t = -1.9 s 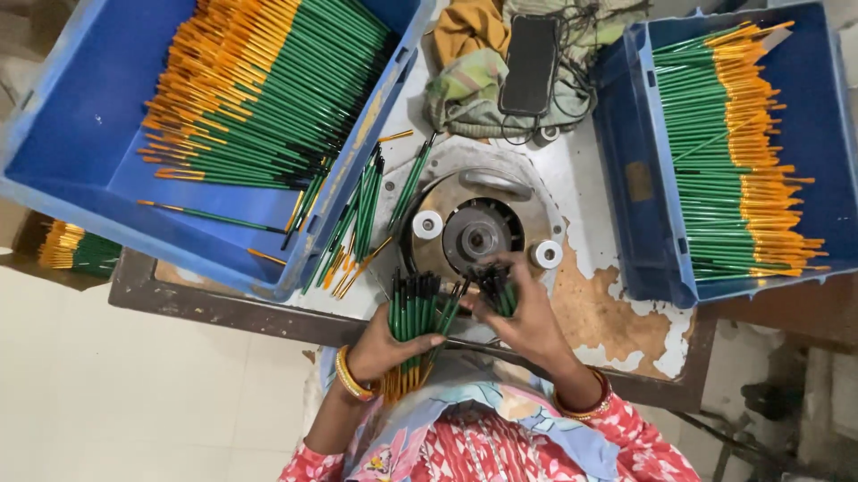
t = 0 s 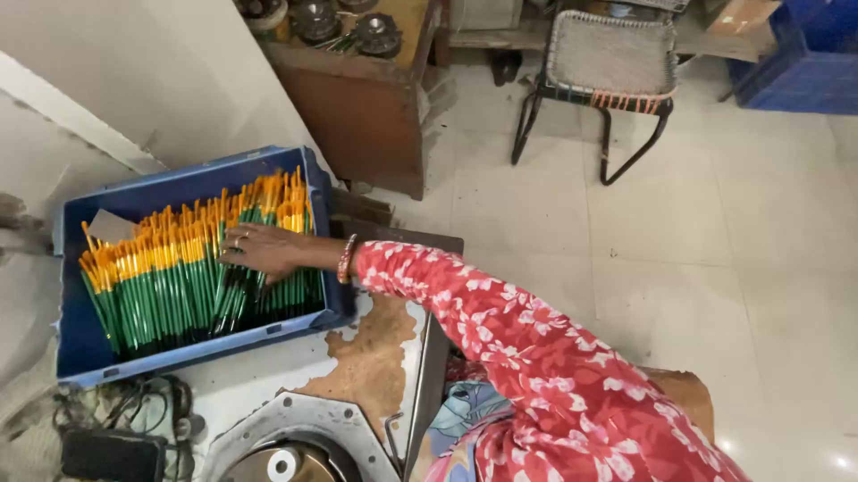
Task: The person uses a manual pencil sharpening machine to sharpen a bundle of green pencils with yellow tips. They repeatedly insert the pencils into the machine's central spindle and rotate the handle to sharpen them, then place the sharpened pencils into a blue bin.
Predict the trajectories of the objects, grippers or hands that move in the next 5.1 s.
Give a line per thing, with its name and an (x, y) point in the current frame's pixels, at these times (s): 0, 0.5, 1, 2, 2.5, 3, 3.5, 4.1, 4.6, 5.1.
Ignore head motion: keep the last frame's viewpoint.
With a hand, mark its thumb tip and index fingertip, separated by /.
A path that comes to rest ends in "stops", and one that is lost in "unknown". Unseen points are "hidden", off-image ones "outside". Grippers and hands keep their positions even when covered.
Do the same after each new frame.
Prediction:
blue plastic bin: (198, 265) (198, 265) (152, 267) (170, 278) (178, 283) (200, 322) (199, 317) (178, 312) (189, 306) (164, 312)
small bunch of green pencils: (255, 254) (233, 212) (215, 257) hidden hidden hidden hidden hidden hidden hidden
right hand: (258, 290)/(217, 255) (262, 261)/(212, 249) (251, 271)/(274, 266) unknown

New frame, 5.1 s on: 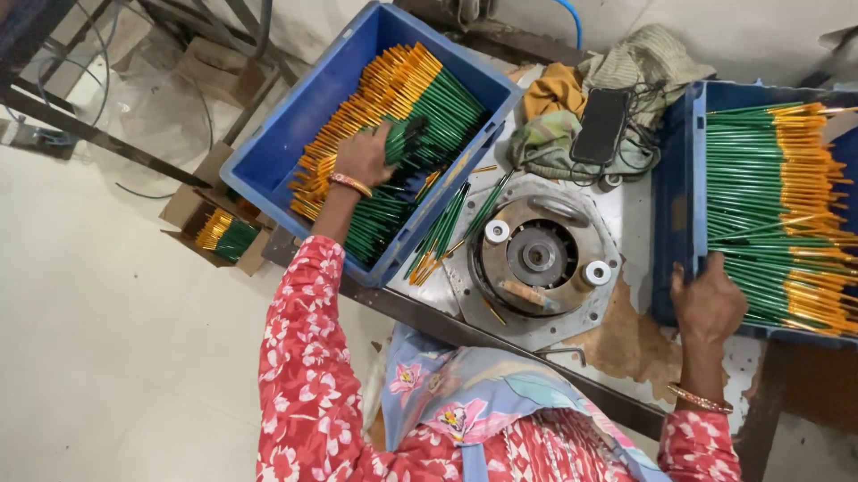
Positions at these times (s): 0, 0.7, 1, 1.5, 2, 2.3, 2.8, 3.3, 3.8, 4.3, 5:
bundle of green pencils with yellow tips: (373, 147) (344, 145) (335, 160) (488, 330) (486, 321) (450, 330) (449, 336) (459, 327) (451, 327) (449, 334) (457, 321)
small bunch of green pencils: hidden hidden hidden hidden hidden (596, 268) (550, 270) (559, 261) (643, 294) (558, 275) (626, 286)
left hand: (390, 168)/(389, 129) (348, 120)/(331, 114) (304, 124)/(308, 130) (500, 317)/(505, 286) (504, 315)/(502, 286) (460, 297)/(462, 287) (461, 310)/(458, 300) (475, 315)/(470, 295) (465, 296)/(465, 289) (459, 304)/(458, 297) (479, 313)/(472, 288)
right hand: (677, 267)/(707, 275) (675, 266)/(703, 282) (672, 261)/(704, 268) (474, 269)/(476, 256) (522, 297)/(535, 291) (620, 265)/(617, 266) (548, 271)/(552, 266) (556, 270)/(555, 270) (621, 281)/(628, 283) (548, 275)/(558, 270) (594, 284)/(598, 281)

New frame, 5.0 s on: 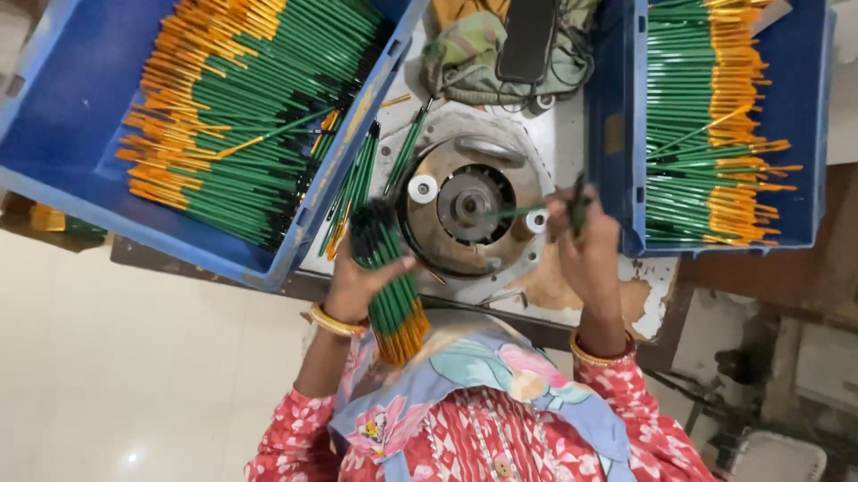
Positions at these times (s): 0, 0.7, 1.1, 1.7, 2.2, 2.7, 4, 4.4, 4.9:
bundle of green pencils with yellow tips: (389, 281) (390, 277) (416, 281) (382, 294) (390, 291) (373, 274) (383, 278) (378, 285) (387, 288)
small bunch of green pencils: (576, 210) (498, 195) (479, 243) (499, 208) (488, 205) (578, 194) (570, 203) (492, 206) (491, 200)
left hand: (413, 267)/(400, 236) (396, 246)/(389, 230) (445, 278)/(440, 231) (392, 260)/(391, 246) (403, 270)/(398, 249) (397, 255)/(382, 231) (403, 261)/(392, 241) (386, 256)/(383, 243) (403, 264)/(393, 240)
right hand: (541, 212)/(544, 207) (496, 203)/(501, 186) (480, 224)/(486, 210) (499, 214)/(498, 190) (490, 210)/(484, 189) (540, 211)/(543, 207) (532, 214)/(537, 205) (492, 216)/(492, 191) (490, 215)/(494, 185)

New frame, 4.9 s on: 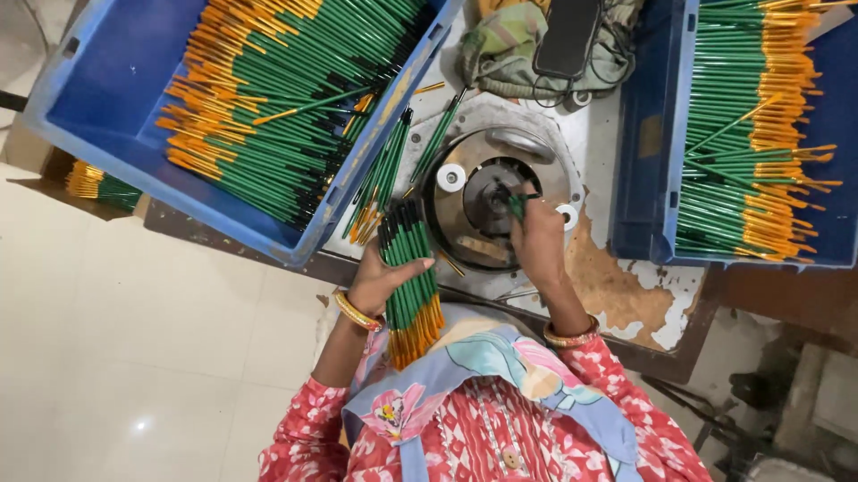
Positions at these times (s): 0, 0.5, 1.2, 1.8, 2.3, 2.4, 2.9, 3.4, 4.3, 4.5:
bundle of green pencils with yellow tips: (409, 284) (400, 282) (406, 278) (400, 276) (407, 283) (409, 280) (432, 277) (404, 280) (408, 274) (417, 275)
small bunch of green pencils: (516, 206) (614, 227) (517, 208) (608, 209) (519, 216) (516, 214) (493, 261) (522, 217) (612, 223) (533, 216)
left hand: (426, 262)/(417, 238) (408, 243)/(408, 231) (418, 258)/(417, 247) (418, 250)/(411, 233) (415, 254)/(412, 241) (417, 253)/(412, 243) (449, 276)/(445, 247) (415, 250)/(412, 244) (422, 256)/(422, 241) (423, 253)/(421, 243)
right hand: (515, 220)/(521, 191) (577, 210)/(589, 204) (516, 213)/(522, 191) (574, 209)/(588, 204) (513, 223)/(522, 198) (512, 219)/(522, 197) (483, 264)/(495, 240) (515, 224)/(522, 197) (563, 224)/(574, 216) (533, 223)/(540, 202)

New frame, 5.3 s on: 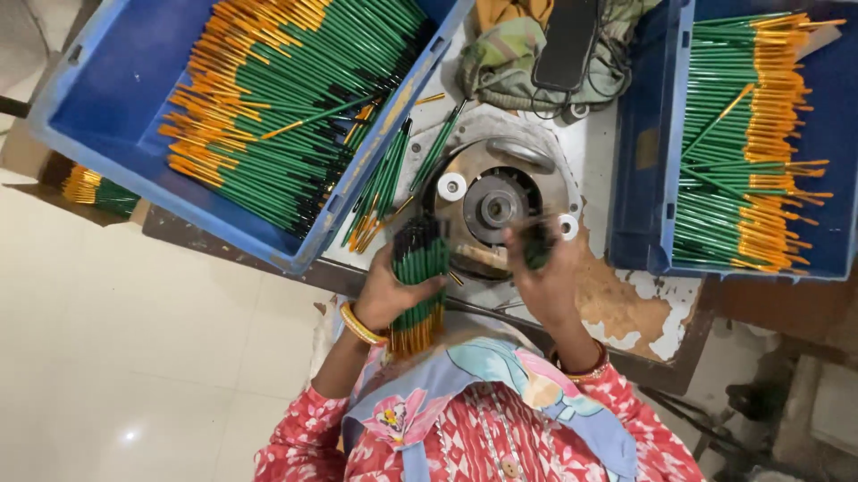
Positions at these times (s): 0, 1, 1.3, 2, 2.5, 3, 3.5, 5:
bundle of green pencils with yellow tips: (418, 284) (404, 276) (417, 283) (400, 274) (421, 269) (407, 284) (405, 277) (413, 277)
small bunch of green pencils: (536, 248) (516, 213) (543, 233) (527, 215) (533, 202) (541, 228) (516, 216) (527, 220)
left hand: (439, 278)/(432, 241) (415, 254)/(413, 245) (438, 271)/(431, 244) (413, 252)/(409, 244) (443, 260)/(433, 241) (420, 246)/(420, 239) (422, 261)/(418, 249) (431, 277)/(432, 253)
right hand: (507, 231)/(516, 223) (513, 218)/(522, 194) (498, 227)/(508, 206) (516, 229)/(522, 198) (510, 203)/(532, 196) (533, 231)/(545, 210) (509, 219)/(521, 197) (513, 227)/(524, 201)

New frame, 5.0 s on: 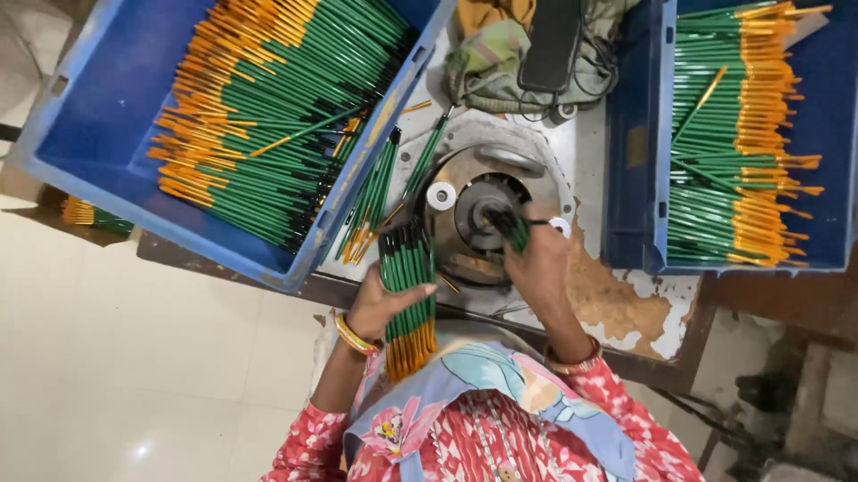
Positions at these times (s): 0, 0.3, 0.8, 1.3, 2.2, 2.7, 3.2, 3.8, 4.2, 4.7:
bundle of green pencils with yellow tips: (408, 297) (410, 295) (390, 297) (408, 308) (327, 253) (359, 224) (398, 294) (431, 306) (378, 293) (385, 301)
small bunch of green pencils: (516, 234) (524, 266) (518, 234) (507, 245) (708, 149) (721, 141) (711, 146) hidden hidden hidden
few green pencils with yellow tips: hidden hidden hidden hidden hidden hidden hidden (466, 269) (572, 225) (504, 226)
left hand: (426, 295)/(425, 272) (438, 282)/(427, 256) (409, 275)/(404, 265) (439, 296)/(429, 278) (337, 225)/(331, 211) (371, 196)/(371, 181) (419, 283)/(414, 271) (460, 311)/(459, 285) (390, 262)/(391, 256) (400, 281)/(394, 269)
right hand: (504, 241)/(512, 216) (488, 272)/(511, 257) (503, 243)/(510, 211) (502, 248)/(513, 214) (650, 161)/(682, 126) (693, 165)/(674, 130) (658, 192)/(666, 175) (462, 281)/(484, 278) (609, 221)/(601, 220) (495, 226)/(503, 222)

